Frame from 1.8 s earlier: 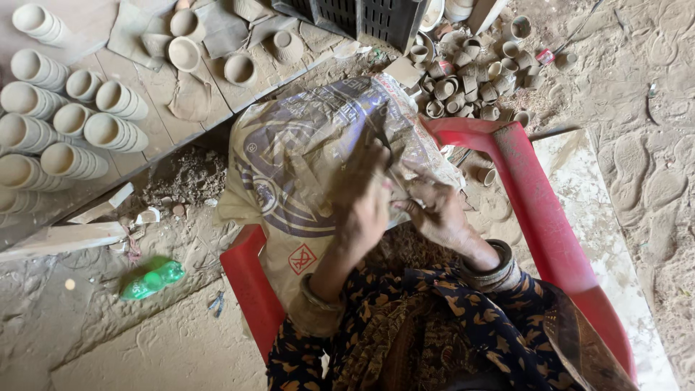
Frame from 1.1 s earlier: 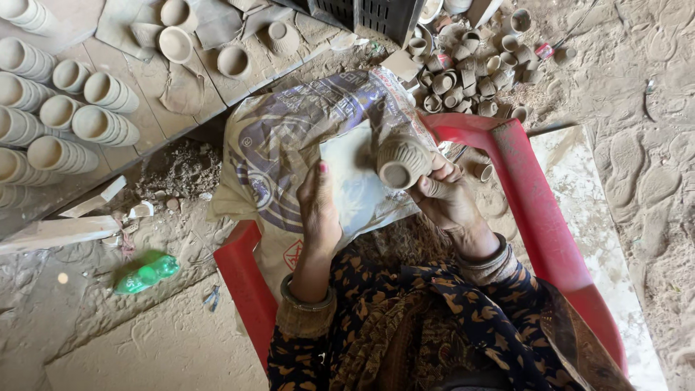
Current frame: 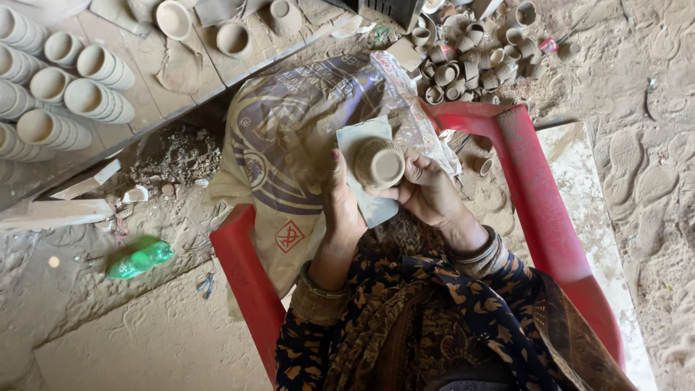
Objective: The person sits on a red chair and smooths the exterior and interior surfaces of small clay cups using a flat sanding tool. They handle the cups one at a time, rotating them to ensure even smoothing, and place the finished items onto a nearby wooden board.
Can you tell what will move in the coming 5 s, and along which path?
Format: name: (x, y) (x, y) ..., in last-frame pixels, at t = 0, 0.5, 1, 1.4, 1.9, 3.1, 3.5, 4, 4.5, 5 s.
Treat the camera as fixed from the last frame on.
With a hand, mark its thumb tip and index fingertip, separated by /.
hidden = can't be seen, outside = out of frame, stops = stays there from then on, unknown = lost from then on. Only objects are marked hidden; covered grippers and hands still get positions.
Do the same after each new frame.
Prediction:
small ribbed clay cup: (380, 164) (383, 170) (415, 169) hidden hidden (434, 166) (415, 169) (390, 173) hidden hidden
flat sandpaper sheet: (365, 172) (374, 182) (407, 163) (424, 183) (405, 156) (421, 161) (432, 165) (389, 162) (423, 178) (429, 188)
left hand: (332, 157)/(360, 143) (354, 165)/(380, 150) (426, 181)/(394, 126) (430, 189)/(426, 140) (458, 204)/(476, 174) (434, 154)/(429, 121) (437, 169)/(435, 139) (390, 119)/(407, 119) (431, 174)/(428, 146) (410, 137)/(417, 125)
right hand: (408, 162)/(387, 149) (396, 196)/(401, 152) (409, 150)/(391, 149) (434, 149)/(408, 149) (456, 136)/(417, 142) (431, 151)/(410, 143) (404, 127)/(427, 106) (388, 170)/(395, 154) (416, 159)/(404, 157) (431, 147)/(406, 155)

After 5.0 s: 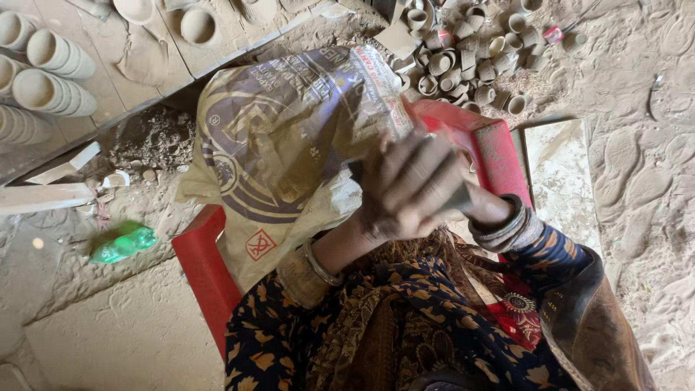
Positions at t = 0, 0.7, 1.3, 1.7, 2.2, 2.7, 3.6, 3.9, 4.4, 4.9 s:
small ribbed clay cup: hidden (427, 141) (437, 144) (423, 137) (426, 125) (443, 153) (419, 123) (399, 145) (422, 131) (407, 142)
flat sandpaper sheet: (424, 187) (356, 152) (393, 146) (416, 175) (381, 150) (395, 130) (386, 180) (365, 119) (426, 182) (382, 127)
left hand: (405, 133)/(414, 120) (345, 127)/(358, 123) (430, 173)/(427, 150) (410, 155)/(417, 160) (368, 140)/(388, 119) (433, 178)/(440, 142) (393, 183)/(388, 160) (389, 158)/(401, 150) (419, 153)/(418, 126) (418, 173)/(420, 162)
right hand: (428, 144)/(404, 150) (428, 127)/(420, 120) (413, 127)/(409, 117) (441, 118)/(419, 104) (446, 100)/(414, 103) (432, 115)/(409, 117) (417, 130)/(411, 112) (408, 115)/(386, 137) (432, 118)/(414, 112) (413, 116)/(390, 134)

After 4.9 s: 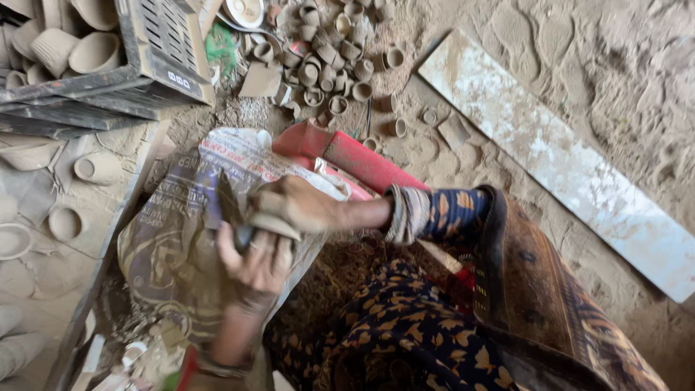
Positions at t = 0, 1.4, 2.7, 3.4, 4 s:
small ribbed clay cup: (274, 217) (286, 204) (265, 237) (268, 240) (277, 242)
flat sandpaper sheet: (239, 230) (300, 232) (292, 262) (283, 262) (303, 271)
left hand: (301, 235)/(294, 226) (290, 231)/(284, 210) (243, 230)/(241, 194) (229, 231)/(241, 195) (245, 254)/(254, 213)
right hand: (257, 200)/(258, 219) (263, 189)/(264, 203) (262, 237)/(261, 228) (268, 253)/(264, 223) (265, 252)/(267, 222)

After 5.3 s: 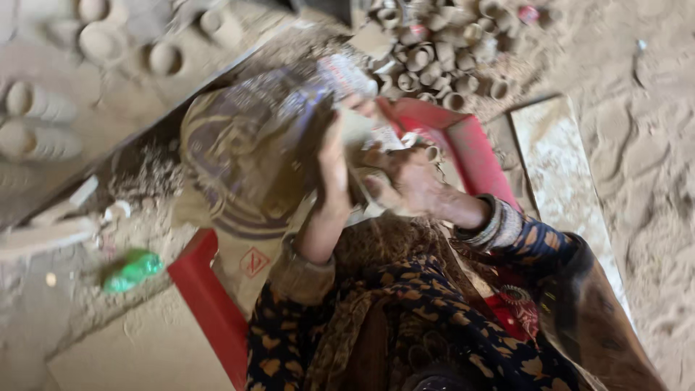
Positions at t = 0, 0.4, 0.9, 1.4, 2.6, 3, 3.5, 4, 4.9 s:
small ribbed clay cup: (372, 180) (405, 150) (398, 156) (390, 155) (391, 154) (393, 142) (389, 144) (388, 155) (382, 149)
flat sandpaper sheet: (358, 163) (319, 175) (339, 166) (375, 167) (353, 173) (360, 163) (360, 164) (355, 172) (312, 191)
left hand: (340, 120)/(360, 100) (296, 159)/(309, 139) (334, 178)/(336, 153) (387, 189)/(395, 164) (392, 182)/(397, 164) (398, 167)/(400, 148) (393, 167)/(396, 150) (393, 172)/(399, 161) (312, 184)/(291, 142)
right hand: (376, 182)/(365, 166) (414, 116)/(392, 123) (404, 121)/(375, 119) (392, 145)/(380, 138) (391, 138)/(377, 139) (393, 134)/(383, 129) (400, 120)/(374, 131) (385, 141)/(377, 136) (402, 117)/(376, 110)

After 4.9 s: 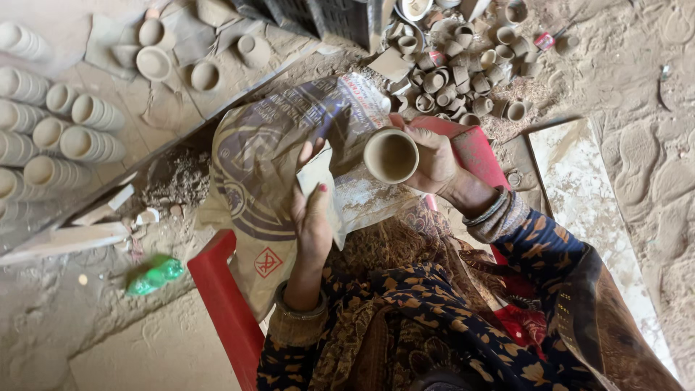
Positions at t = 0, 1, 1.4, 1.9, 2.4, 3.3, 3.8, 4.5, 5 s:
small ribbed clay cup: (391, 155) (355, 184) (360, 200) hidden hidden hidden (373, 183) (369, 197) (380, 204)
flat sandpaper sheet: (323, 190) (339, 207) (346, 215) (394, 219) (392, 210) (426, 227) (400, 200) (411, 218) (371, 224)
left hand: (322, 184)/(305, 145) (310, 176)/(326, 138) (328, 181)/(341, 144) (431, 237)/(449, 221) (389, 185)/(390, 151) (426, 218)/(436, 184) (393, 178)/(395, 137) (392, 185)/(394, 147) (368, 165)/(392, 152)
right hand: (410, 126)/(387, 120) (364, 212)/(357, 161) (360, 230)/(361, 172) (371, 212)/(366, 199) (367, 195)/(367, 184) (364, 196)/(363, 195) (366, 193)/(361, 179) (367, 188)/(368, 194) (380, 206)/(385, 189)

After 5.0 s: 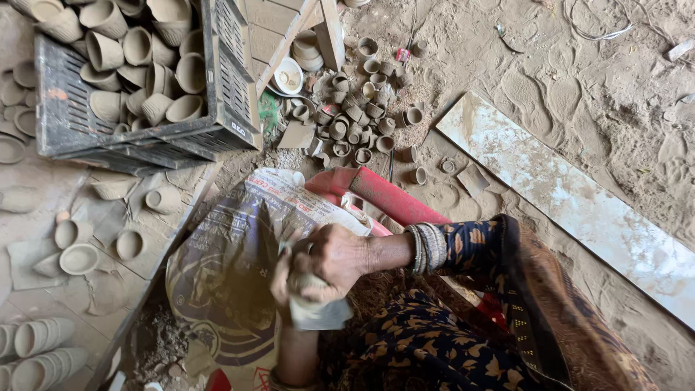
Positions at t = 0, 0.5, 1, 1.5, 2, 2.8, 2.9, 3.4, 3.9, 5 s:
small ribbed clay cup: (307, 285) (316, 276) (324, 235) (320, 222) (303, 235) (313, 202) (295, 221) (281, 247) (287, 244) (307, 244)
flat sandpaper sheet: (315, 302) (293, 274) (264, 296) (268, 282) (339, 242) (267, 295) (270, 290) (284, 289) (283, 273) (278, 269)
left hand: (283, 255)/(300, 230) (273, 255)/(276, 227) (219, 295)/(227, 258) (261, 273)/(247, 252) (341, 247)/(341, 240) (255, 293)/(244, 271) (254, 289)/(250, 268) (259, 285)/(264, 270) (270, 272)/(271, 259) (290, 269)/(265, 263)
right hand: (306, 290)/(307, 267) (319, 287)/(306, 275) (312, 201)/(299, 234) (307, 193)/(291, 204) (298, 224)/(290, 229) (311, 168)/(291, 193) (302, 185)/(277, 214) (287, 223)/(273, 239) (304, 241)/(299, 244) (310, 249)/(298, 249)

